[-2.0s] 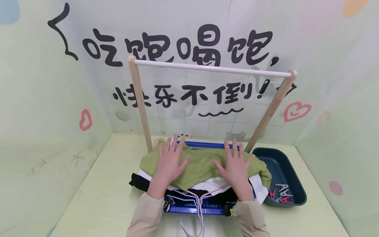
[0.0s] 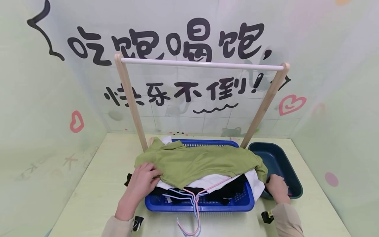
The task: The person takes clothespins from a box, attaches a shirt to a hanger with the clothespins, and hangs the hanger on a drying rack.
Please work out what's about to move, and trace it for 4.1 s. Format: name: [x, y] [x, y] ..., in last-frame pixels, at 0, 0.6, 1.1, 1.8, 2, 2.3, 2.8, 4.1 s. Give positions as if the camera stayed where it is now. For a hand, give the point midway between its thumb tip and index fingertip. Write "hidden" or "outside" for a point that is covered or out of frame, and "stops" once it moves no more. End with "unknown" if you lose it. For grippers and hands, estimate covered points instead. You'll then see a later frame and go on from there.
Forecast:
green T-shirt: [198, 162] [198, 160] [199, 155] [199, 156] [199, 156] [198, 155] [207, 156] [206, 156]
pink hanger: [197, 196] [198, 178] [201, 153] [201, 144] stops
red clothespin: hidden [273, 179] [275, 174] [243, 164] [229, 162] [201, 161] [172, 153] [168, 154]
left hand: [156, 175] [156, 169] [156, 161] stops
right hand: [262, 184] [265, 180] [269, 170] [239, 160] [225, 157] [196, 157] [163, 152] [169, 155]

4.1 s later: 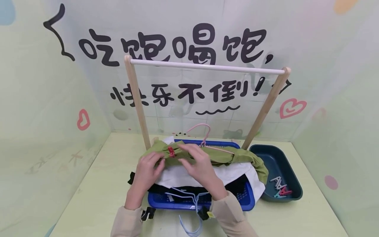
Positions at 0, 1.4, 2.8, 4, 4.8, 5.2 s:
teal clothespin: [280, 196] [280, 196] hidden hidden [268, 159] [256, 153]
right hand: [174, 153] [273, 185] [270, 186] [271, 182] [264, 159] [253, 153]

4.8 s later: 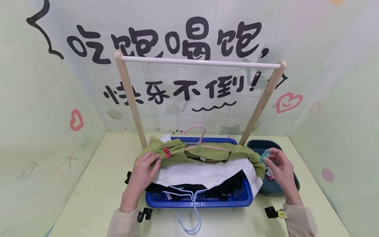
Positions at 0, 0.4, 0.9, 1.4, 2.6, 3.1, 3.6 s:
green T-shirt: [199, 153] [199, 154] [199, 154] [199, 155] [210, 140] [226, 133] [228, 135]
pink hanger: [200, 142] [200, 142] [200, 143] [200, 145] [218, 106] [240, 84] [237, 94]
red clothespin: [167, 152] [167, 152] [167, 152] [167, 155] [181, 109] [204, 84] [205, 93]
teal clothespin: [265, 156] [252, 151] [243, 150] [242, 152] [266, 131] [288, 118] [282, 126]
left hand: [156, 159] [156, 159] [156, 159] [156, 160] [170, 116] [191, 91] [192, 99]
right hand: [260, 155] [249, 149] [240, 149] [237, 152] [267, 138] [287, 126] [281, 134]

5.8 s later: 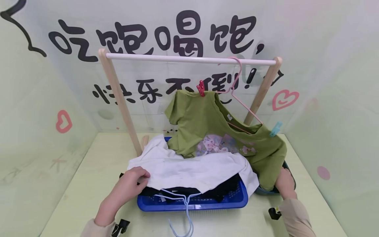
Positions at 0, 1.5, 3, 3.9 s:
white T-shirt: [194, 171] [193, 166] [193, 160] [201, 158]
light blue hanger: [187, 198] [189, 185] [191, 149] [193, 148]
red clothespin: hidden hidden [257, 161] [168, 162]
left hand: [143, 179] [141, 174] [141, 159] [140, 158]

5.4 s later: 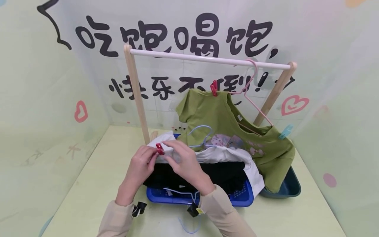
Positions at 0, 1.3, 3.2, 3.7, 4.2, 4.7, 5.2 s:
gray clothespin: hidden hidden hidden hidden hidden [288, 186] [265, 174]
right hand: [159, 150] [261, 176] unknown

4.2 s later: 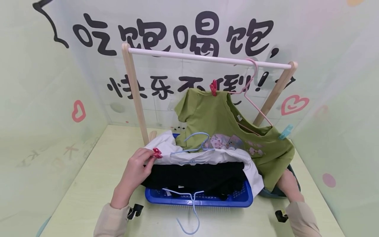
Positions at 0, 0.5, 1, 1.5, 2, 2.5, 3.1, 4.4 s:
white T-shirt: [203, 158] [202, 157] [202, 158] [202, 158] [201, 159] [202, 159] [202, 159] [209, 138]
light blue hanger: [201, 148] [201, 148] [201, 149] [202, 151] [202, 150] [202, 150] [203, 151] [228, 96]
red clothespin: [157, 153] [157, 153] [157, 153] [157, 153] [157, 153] [157, 153] [157, 157] [181, 92]
gray clothespin: hidden [288, 187] [265, 175] [240, 157] [232, 153] [226, 153] [233, 152] [261, 119]
left hand: [151, 157] [151, 157] [151, 158] [151, 159] [152, 159] [152, 159] [151, 160] [173, 98]
right hand: [272, 178] [283, 189] [263, 176] [242, 159] [239, 154] [231, 153] [230, 156] [262, 130]

